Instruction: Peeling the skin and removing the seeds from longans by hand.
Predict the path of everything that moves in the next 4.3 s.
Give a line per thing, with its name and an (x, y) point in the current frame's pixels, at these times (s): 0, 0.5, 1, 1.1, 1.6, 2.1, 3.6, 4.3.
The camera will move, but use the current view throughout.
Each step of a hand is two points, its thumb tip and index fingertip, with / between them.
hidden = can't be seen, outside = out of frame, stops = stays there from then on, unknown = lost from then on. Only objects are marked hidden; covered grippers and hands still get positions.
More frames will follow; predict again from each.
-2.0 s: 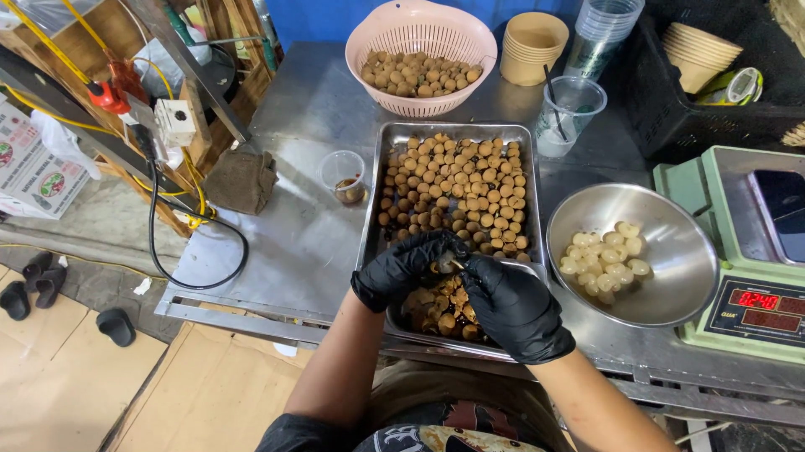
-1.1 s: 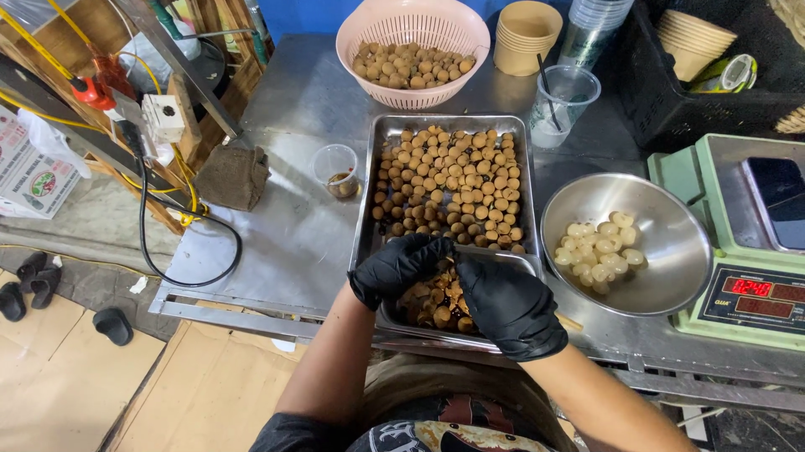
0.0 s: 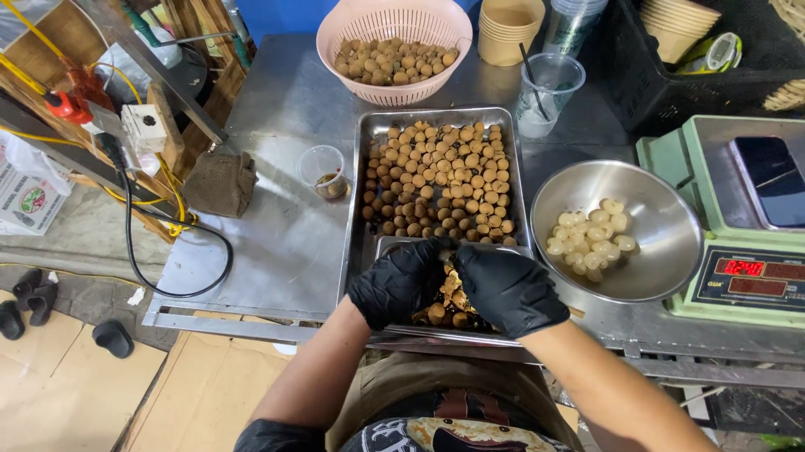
wooden-handled pitting tool: (576, 313) (574, 305) (572, 298) (570, 297) hidden hidden hidden (485, 312)
longan: (447, 255) (446, 249) (443, 248) (440, 249) (445, 254) (444, 254) (433, 265) (437, 278)
left hand: (433, 276)/(445, 246) (444, 273)/(447, 235) (441, 265)/(443, 233) (441, 265)/(442, 234) (446, 265)/(452, 244) (439, 266)/(442, 245) (426, 276)/(433, 262) (425, 288)/(436, 271)
right hand: (463, 262)/(463, 254) (461, 265)/(464, 255) (464, 264)/(462, 252) (463, 261)/(462, 252) (467, 261)/(462, 262) (460, 258)/(454, 254) (461, 274)/(454, 266) (474, 281)/(461, 295)

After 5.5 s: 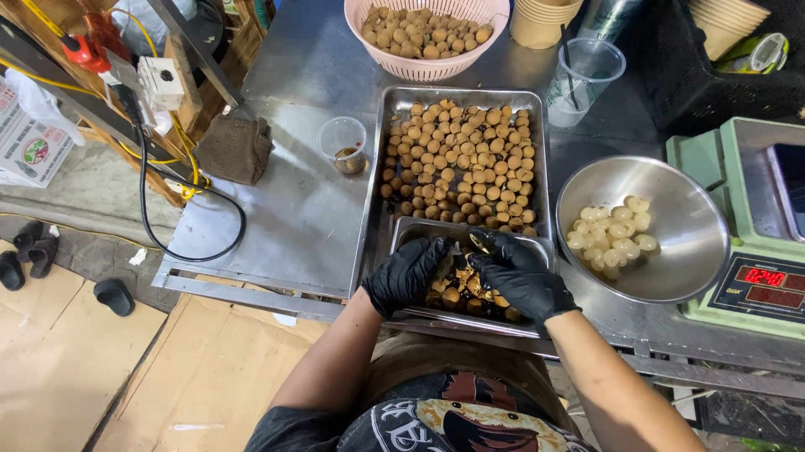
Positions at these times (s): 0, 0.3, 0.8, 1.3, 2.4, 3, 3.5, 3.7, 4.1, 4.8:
wooden-handled pitting tool: (481, 245) (473, 250) (517, 245) (585, 230) (601, 308) (583, 301) (495, 247) (489, 263) (480, 255) (477, 253)
longan: (445, 261) (463, 254) (494, 253) hidden hidden hidden hidden hidden hidden hidden
longan: hidden hidden hidden hidden (466, 231) (464, 238) (462, 250) (470, 246) (466, 239) (467, 248)
left hand: (439, 252)/(448, 248) (458, 260)/(469, 250) (464, 256)/(461, 230) (431, 188)/(433, 184) (453, 232)/(467, 223) (457, 244)/(464, 229) (454, 255)/(464, 238) (452, 256)/(459, 233) (459, 254)/(464, 225) (457, 258)/(465, 238)
right hand: (473, 259)/(468, 234) (467, 266)/(469, 245) (501, 261)/(503, 239) (580, 253)/(588, 211) (495, 264)/(481, 224) (496, 260)/(475, 224) (506, 259)/(497, 238) (502, 276)/(494, 246) (492, 277)/(488, 257) (487, 273)/(482, 254)

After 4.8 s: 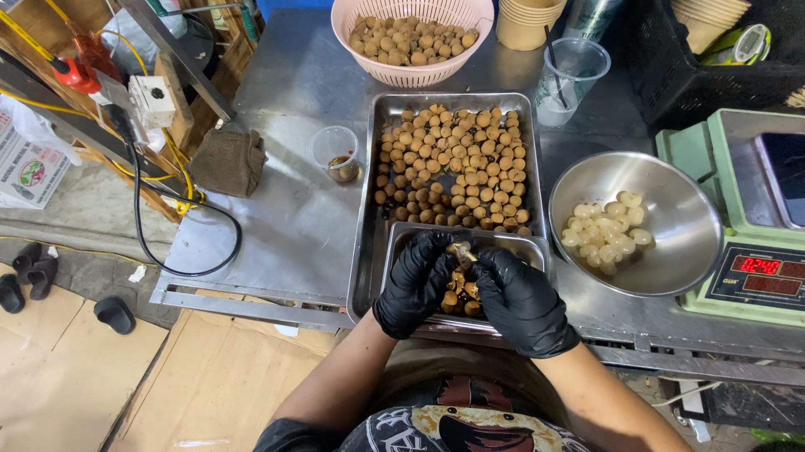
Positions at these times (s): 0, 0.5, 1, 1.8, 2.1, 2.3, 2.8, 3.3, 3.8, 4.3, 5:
wooden-handled pitting tool: (469, 255) (463, 261) (463, 257) hidden hidden hidden hidden hidden hidden (485, 234) (488, 226)
longan: (459, 250) (456, 259) (454, 256) (452, 261) (451, 263) (449, 262) (448, 265) (456, 252) (452, 247) (451, 238) (457, 246)
left hand: (451, 261)/(457, 240) (450, 251)/(455, 251) (445, 245)/(452, 247) (453, 242)/(455, 243) (450, 252)/(459, 249) (451, 265)/(462, 245) (449, 276)/(464, 248) (447, 265)/(456, 238) (441, 255)/(451, 242) stops
right hand: (480, 274)/(474, 255) (473, 278)/(472, 262) (472, 270)/(472, 263) (469, 265)/(468, 250) (464, 272)/(459, 265) (465, 267)/(463, 272) (465, 273)/(462, 268) (466, 254)/(462, 267) (471, 254)/(462, 246) (473, 252)/(473, 244) (477, 243)/(474, 243)

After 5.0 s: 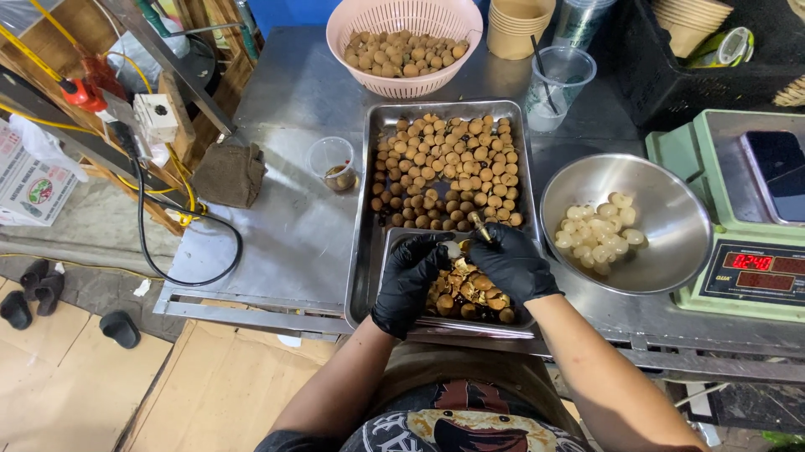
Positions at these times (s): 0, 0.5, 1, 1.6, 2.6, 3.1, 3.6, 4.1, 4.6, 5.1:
wooden-handled pitting tool: (482, 230) (477, 263) (600, 211) (543, 249) (527, 247) (490, 252) (613, 297) (582, 291) (494, 250) (490, 256)
longan: (452, 250) (457, 259) (596, 227) hidden hidden hidden hidden hidden hidden hidden
longan: hidden hidden hidden hidden hidden (464, 230) (457, 241) (451, 241) (446, 260) (447, 253)
left hand: (440, 257)/(443, 240) (454, 275)/(456, 259) (431, 252)/(433, 242) (459, 194)/(446, 185) (488, 179)/(490, 153) (450, 233)/(461, 224) (444, 245)/(458, 233) (446, 247)/(455, 230) (431, 266)/(439, 248) (447, 263)/(452, 242)
right hand: (471, 247)/(469, 247) (470, 283)/(467, 254) (577, 233)/(588, 201) (539, 276)/(534, 237) (542, 273)/(533, 253) (504, 272)/(489, 237) (497, 278)/(464, 228) (484, 266)/(455, 229) (512, 270)/(487, 248) (491, 284)/(467, 246)

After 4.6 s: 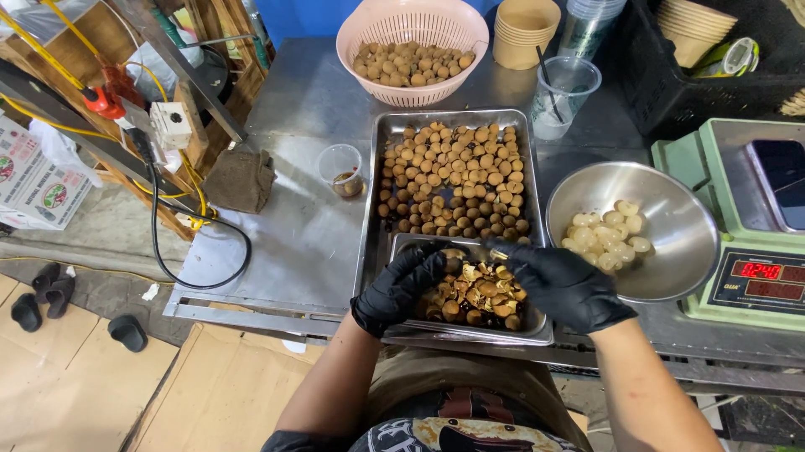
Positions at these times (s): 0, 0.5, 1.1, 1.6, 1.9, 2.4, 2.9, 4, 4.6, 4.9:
wooden-handled pitting tool: (499, 255) (495, 261) (489, 269) (468, 256) (467, 256) (459, 261) (464, 259) hidden (471, 257) (469, 250)
longan: (452, 264) (453, 256) (450, 245) (450, 246) (453, 248) (452, 254) (456, 257) hidden (450, 255) (453, 255)
left hand: (436, 269)/(445, 252) (452, 266)/(458, 246) (437, 258)/(445, 234) (441, 260)/(443, 237) (446, 265)/(443, 241) (445, 252)/(453, 245) (450, 246)/(455, 243) (456, 257)/(455, 252) (450, 263)/(454, 229) (449, 248)/(455, 237)
right hand: (517, 275)/(492, 252) (496, 288)/(473, 250) (493, 286)/(488, 240) (483, 279)/(475, 254) (479, 273)/(470, 256) (473, 284)/(467, 263) (471, 277)/(466, 256) (471, 280)/(464, 266) (479, 266)/(474, 268) (488, 266)/(484, 259)

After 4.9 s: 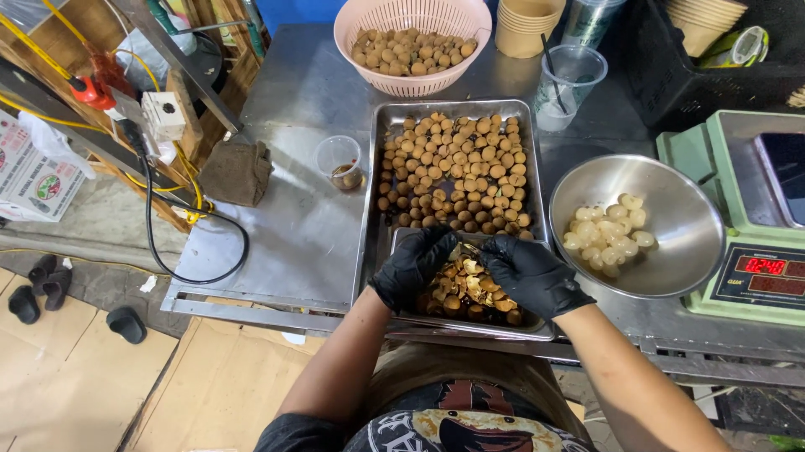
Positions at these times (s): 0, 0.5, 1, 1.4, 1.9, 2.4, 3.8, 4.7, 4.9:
wooden-handled pitting tool: (470, 246) (487, 245) (503, 266) (514, 249) (546, 245) (577, 240) (608, 303) (499, 257) (483, 250)
longan: (454, 251) (461, 248) (474, 239) (488, 250) hidden hidden hidden hidden hidden
longan: hidden hidden hidden hidden hidden hidden (462, 251) (461, 268) (463, 246)
left hand: (450, 243)/(456, 233) (456, 259)/(463, 237) (450, 246)/(455, 231) (450, 254)/(456, 240) (449, 207)/(445, 210) (489, 180)/(504, 169) (447, 260)/(455, 239) (447, 274)/(460, 257) (455, 262)/(463, 235)
right hand: (490, 262)/(485, 255) (474, 256)/(473, 242) (488, 240)/(485, 236) (498, 257)/(498, 240) (584, 241)/(589, 201) (566, 261)/(570, 221) (493, 275)/(465, 239) (506, 258)/(488, 235) (497, 258)/(486, 237)

